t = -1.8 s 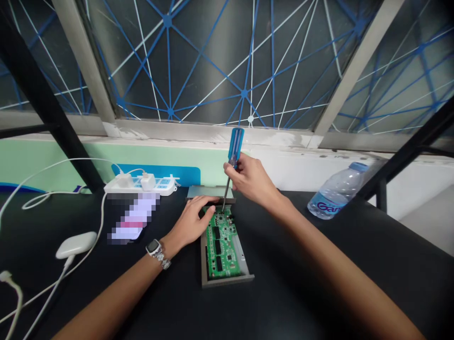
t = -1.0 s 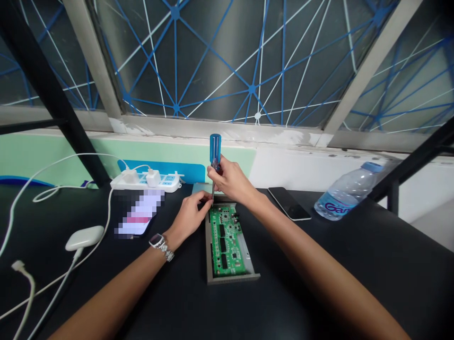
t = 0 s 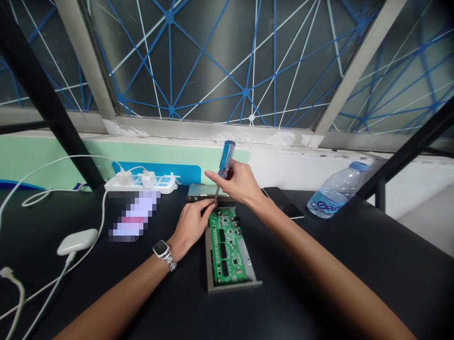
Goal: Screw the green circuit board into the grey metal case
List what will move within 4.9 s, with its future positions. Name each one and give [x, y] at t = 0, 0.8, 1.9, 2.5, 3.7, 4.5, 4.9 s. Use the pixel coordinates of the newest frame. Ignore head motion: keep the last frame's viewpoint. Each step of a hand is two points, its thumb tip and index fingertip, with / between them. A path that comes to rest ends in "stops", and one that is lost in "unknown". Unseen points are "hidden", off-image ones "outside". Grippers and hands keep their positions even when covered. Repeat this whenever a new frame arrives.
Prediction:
grey metal case with green circuit board: [230, 247] [229, 248] [238, 235] [237, 244] [227, 253] stops
left hand: [214, 205]/[219, 204] [214, 205]/[219, 203] [216, 208]/[215, 204] [215, 222]/[214, 214] [212, 215]/[216, 209] [216, 203]/[220, 202] [217, 204]/[218, 202]
right hand: [207, 172]/[224, 178] [205, 171]/[225, 181] [206, 172]/[219, 183] [208, 171]/[219, 184] [210, 172]/[217, 180] [208, 184]/[219, 185] [208, 186]/[217, 187]

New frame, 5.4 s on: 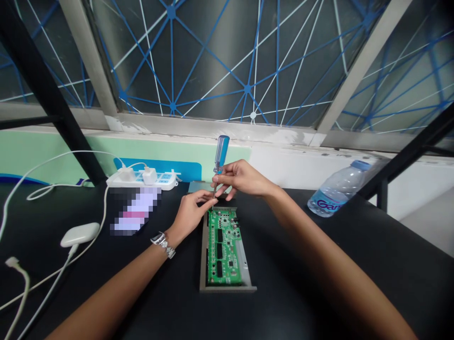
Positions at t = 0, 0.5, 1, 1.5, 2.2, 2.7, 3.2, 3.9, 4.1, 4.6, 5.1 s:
right hand: [212, 182]/[215, 185] [212, 180]/[213, 186] [208, 181]/[208, 189] [212, 181]/[210, 186] [209, 189]/[215, 190] [209, 187]/[212, 188] [212, 184]/[211, 185] [212, 187]/[216, 187] [214, 186]/[215, 188] [205, 189]/[207, 191] [214, 188]/[213, 187]

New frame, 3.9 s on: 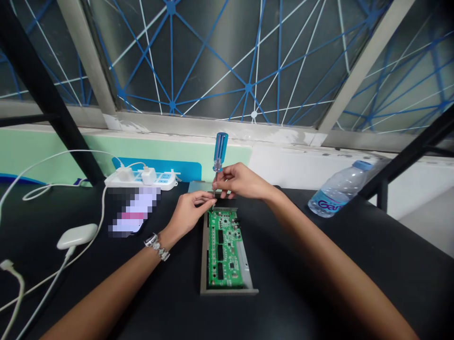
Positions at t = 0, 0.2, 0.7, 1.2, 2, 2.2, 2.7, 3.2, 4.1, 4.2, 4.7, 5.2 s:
blue-handled screwdriver: [218, 168] [217, 169] [216, 169] [216, 169] [263, 184] [278, 208] [279, 210] [281, 212] [271, 213] [273, 214] [278, 210] [275, 210]
small silver screw: hidden hidden hidden hidden [221, 215] [222, 229] [220, 225] [222, 223] [221, 219] [219, 217] [201, 217] [186, 217]
left hand: [216, 202]/[216, 200] [216, 201]/[216, 200] [221, 199]/[221, 203] [216, 201]/[217, 201] [213, 207]/[218, 207] [216, 225]/[220, 220] [216, 227]/[217, 229] [218, 224]/[219, 228] [216, 220]/[221, 222] [214, 217]/[219, 219] [183, 214]/[185, 216] [178, 212]/[187, 214]
right hand: [213, 188]/[217, 188] [215, 187]/[216, 189] [206, 189]/[208, 191] [214, 188]/[214, 188] [240, 201]/[242, 200] [249, 220]/[258, 216] [252, 217]/[262, 216] [252, 217]/[261, 216] [254, 215]/[258, 213] [257, 213]/[262, 211] [254, 213]/[261, 212] [253, 216]/[260, 216]

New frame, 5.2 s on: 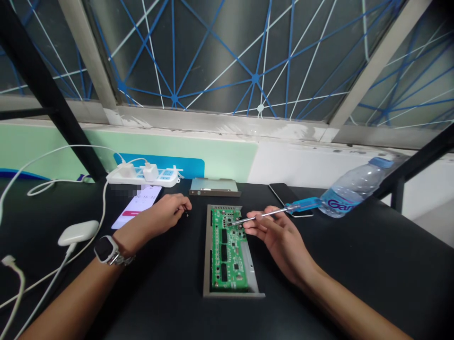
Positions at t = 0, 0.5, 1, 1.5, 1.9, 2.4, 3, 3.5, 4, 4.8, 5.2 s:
blue-handled screwdriver: [284, 210] [287, 207] [285, 184] [240, 166] stops
left hand: [180, 209]/[189, 211] [195, 207]/[203, 206] [211, 232]/[226, 214] [213, 233]/[220, 214] [214, 233]/[219, 216] [214, 231]/[217, 215] [236, 199]/[240, 203] [236, 198]/[243, 201] [236, 199]/[243, 199] [236, 200]/[242, 199] [236, 200]/[243, 194]
right hand: [259, 215]/[267, 215] [261, 213]/[269, 211] [260, 195]/[264, 197] [230, 178]/[233, 187] [233, 181]/[235, 189] [232, 185]/[234, 192] [233, 183]/[229, 188] [236, 169]/[249, 177] [233, 164]/[253, 178] [232, 166]/[254, 177] [235, 166]/[248, 176]

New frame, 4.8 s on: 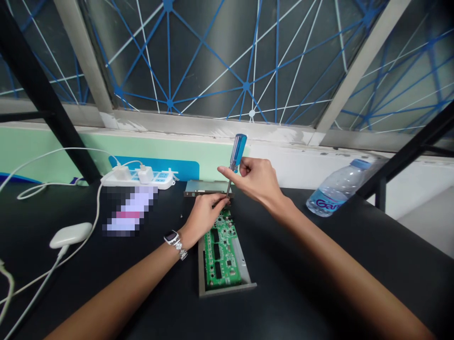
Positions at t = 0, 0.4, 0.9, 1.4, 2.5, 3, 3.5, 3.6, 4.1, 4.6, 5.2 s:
right hand: [223, 168]/[245, 177] [227, 167]/[239, 176] [228, 174]/[232, 178] [227, 180]/[229, 185] [227, 180]/[226, 183] [228, 185]/[232, 187] [227, 187]/[227, 188] [228, 187]/[230, 186] [227, 188]/[229, 187] [222, 186]/[225, 188] [227, 186]/[225, 186]

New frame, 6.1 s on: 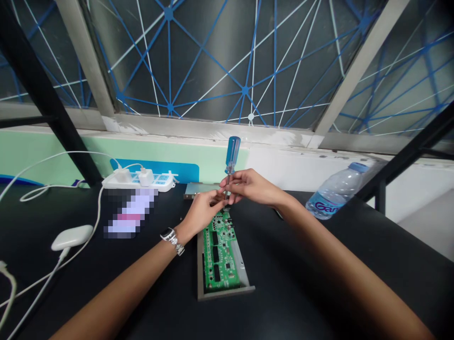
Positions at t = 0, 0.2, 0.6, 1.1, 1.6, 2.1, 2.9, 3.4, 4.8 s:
blue-handled screwdriver: [229, 171] [229, 171] [226, 170] [268, 201] [269, 210] [273, 210] [262, 211] [263, 211] [302, 191]
grey metal case with green circuit board: [222, 254] [222, 254] [222, 254] [222, 254] [222, 254] [222, 254] [222, 254] [222, 254] [219, 271]
small silver screw: hidden hidden hidden [216, 226] [214, 223] [215, 219] [210, 215] [180, 217] [183, 217]
left hand: [230, 201]/[231, 202] [232, 201]/[233, 205] [225, 202]/[228, 202] [209, 229]/[212, 224] [210, 226]/[213, 227] [210, 222]/[212, 222] [203, 214]/[208, 215] [178, 216]/[178, 219] [246, 249]/[241, 250]
right hand: [224, 189]/[222, 188] [220, 189]/[221, 188] [224, 189]/[224, 191] [245, 209]/[255, 207] [246, 213]/[257, 212] [248, 213]/[258, 212] [248, 210]/[252, 212] [246, 212]/[251, 213] [273, 193]/[281, 193]

